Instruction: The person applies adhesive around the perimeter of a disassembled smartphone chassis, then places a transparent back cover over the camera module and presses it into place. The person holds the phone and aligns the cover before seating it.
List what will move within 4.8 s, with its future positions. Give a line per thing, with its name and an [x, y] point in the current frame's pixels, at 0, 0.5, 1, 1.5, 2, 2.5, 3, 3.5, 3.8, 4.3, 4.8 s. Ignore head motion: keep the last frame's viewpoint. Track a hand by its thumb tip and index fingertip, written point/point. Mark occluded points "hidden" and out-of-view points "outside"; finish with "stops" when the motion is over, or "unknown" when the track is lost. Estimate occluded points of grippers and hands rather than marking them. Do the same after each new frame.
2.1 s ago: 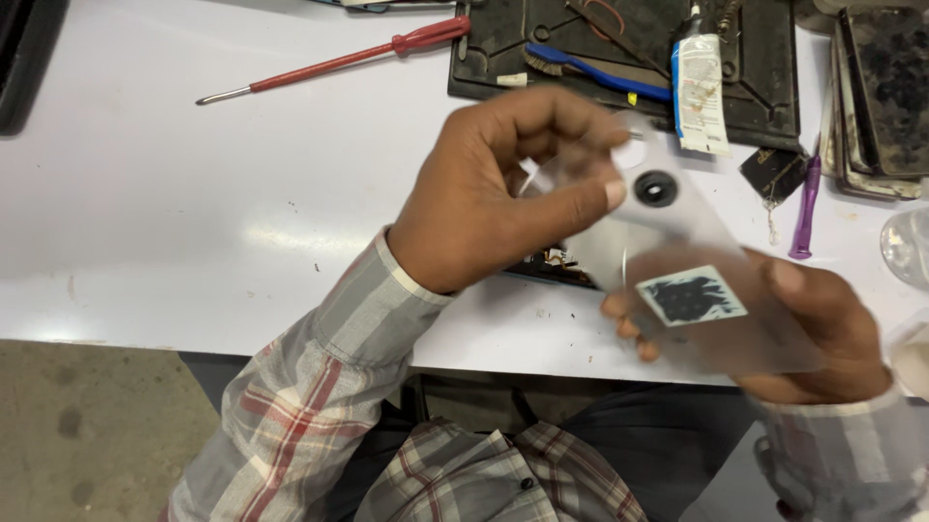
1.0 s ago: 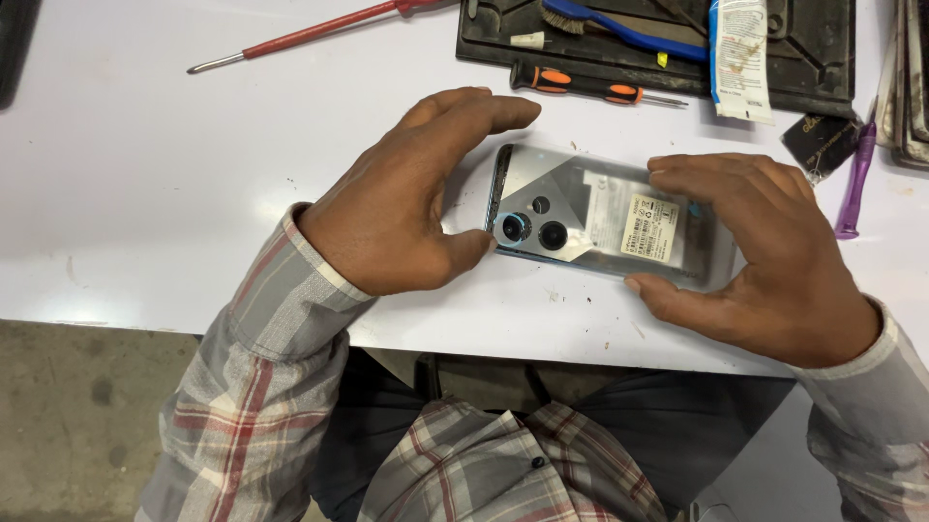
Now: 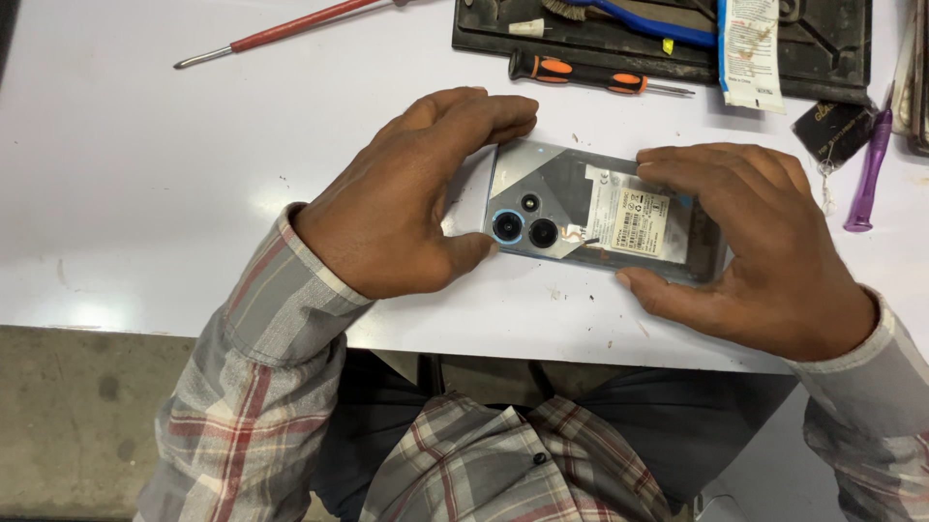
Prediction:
transparent phone back cover: [605, 210] [605, 211] [603, 213] [600, 214] [596, 213] [595, 211] [589, 212] [580, 210] [575, 208] stops
left hand: [485, 242]/[526, 110] [484, 241]/[527, 111] [486, 245]/[524, 111] [487, 247]/[522, 111] [490, 250]/[526, 133] [501, 240]/[525, 154] [488, 244]/[516, 154] [481, 243]/[509, 152] [482, 239]/[508, 148] [531, 248]/[563, 161] [548, 260]/[580, 178]
right hand: [632, 288]/[649, 176] [632, 285]/[647, 176] [631, 285]/[638, 183] [585, 310]/[583, 244] [576, 303]/[571, 243] [597, 301]/[592, 254] [610, 294]/[600, 255] [635, 293]/[614, 261] [656, 288]/[630, 267] [649, 300]/[625, 272] [617, 285]/[617, 217]

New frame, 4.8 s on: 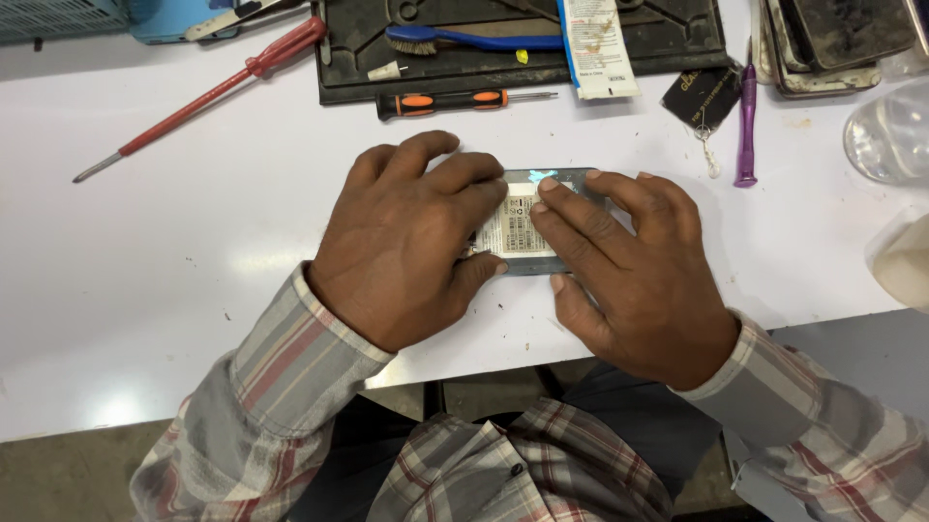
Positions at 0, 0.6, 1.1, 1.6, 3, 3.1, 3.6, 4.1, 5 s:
transparent phone back cover: [502, 222] [505, 225] [507, 224] [494, 220] [478, 221] stops
left hand: [490, 270]/[499, 187] [486, 263]/[500, 190] [519, 274]/[503, 210] [514, 275]/[518, 204] [532, 280]/[510, 205] [535, 281]/[513, 204] [536, 285]/[536, 186] [543, 271]/[535, 190] [495, 270]/[465, 170]
right hand: [563, 278]/[543, 215] [555, 274]/[542, 209] [561, 263]/[550, 203] [622, 248]/[582, 201] [580, 269]/[578, 177] [581, 274]/[579, 178] [582, 269]/[572, 181] [564, 279]/[560, 175] [546, 289]/[549, 163]

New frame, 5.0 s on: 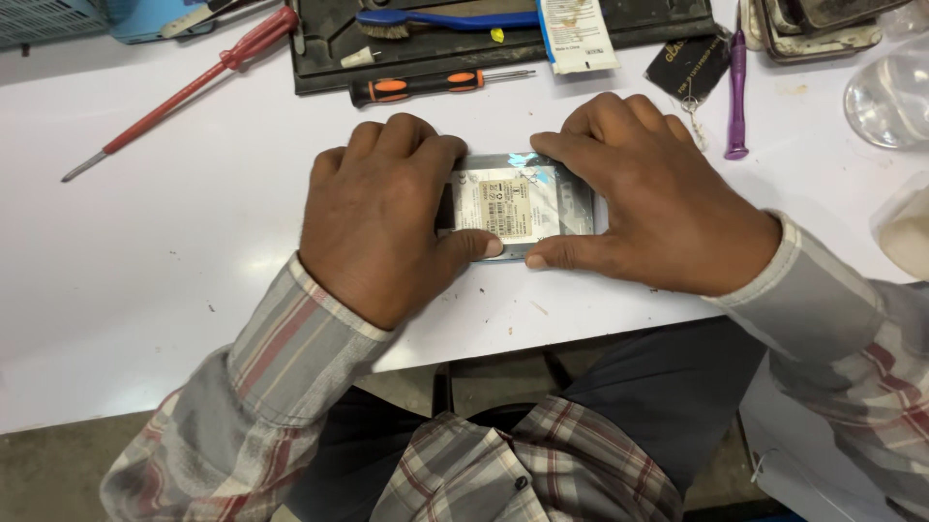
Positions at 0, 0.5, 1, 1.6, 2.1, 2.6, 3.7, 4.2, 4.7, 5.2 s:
transparent phone back cover: [475, 210] [484, 208] [493, 221] [494, 226] [499, 234] [496, 242] [502, 237] [505, 240] [510, 213] [515, 154]
blue-edged smartphone chassis: [475, 210] [478, 217] [480, 225] [480, 234] [478, 244] [477, 248] [472, 242] [474, 245] [490, 221] [500, 155]
left hand: [489, 257]/[454, 157] [494, 246]/[464, 170] [499, 234]/[477, 192] [503, 215]/[487, 198] [506, 225]/[494, 216] [474, 243]/[494, 223] [460, 226]/[456, 210] [481, 233]/[465, 217] [446, 189]/[442, 175] [420, 153]/[431, 117]
right hand: [541, 274]/[540, 145] [536, 269]/[559, 162] [537, 245]/[567, 203] [541, 244]/[566, 216] [537, 240]/[544, 214] [526, 252]/[530, 226] [531, 237]/[538, 212] [530, 240]/[542, 214] [542, 202]/[544, 188] [562, 138]/[545, 145]

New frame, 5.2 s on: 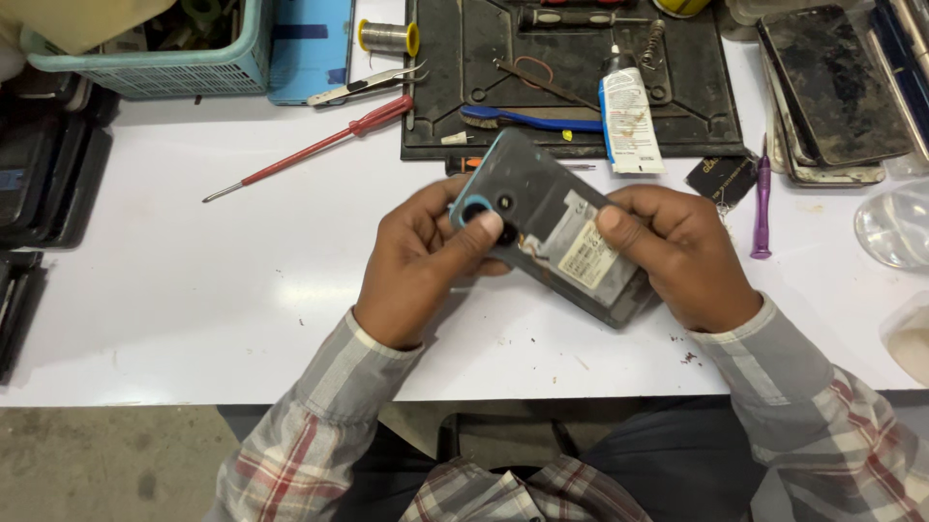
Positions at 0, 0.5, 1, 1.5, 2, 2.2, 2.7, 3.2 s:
transparent phone back cover: [560, 229] [550, 175] [556, 199] [586, 174] [597, 155] [599, 151] [570, 121] [541, 98]
blue-edged smartphone chassis: [560, 229] [550, 175] [556, 199] [586, 174] [597, 155] [599, 151] [570, 121] [541, 98]
left hand: [482, 217]/[492, 189] [526, 169]/[526, 153] [541, 190]/[546, 157] [570, 223]/[575, 193] [569, 229]/[574, 185] [571, 238]/[565, 198] [557, 219]/[542, 164] [520, 154]/[518, 136]
right hand: [603, 222]/[585, 225] [577, 170]/[550, 174] [607, 167]/[564, 196] [635, 140]/[591, 183] [644, 119]/[605, 170] [652, 121]/[599, 150] [601, 142]/[567, 156] [575, 178]/[558, 179]

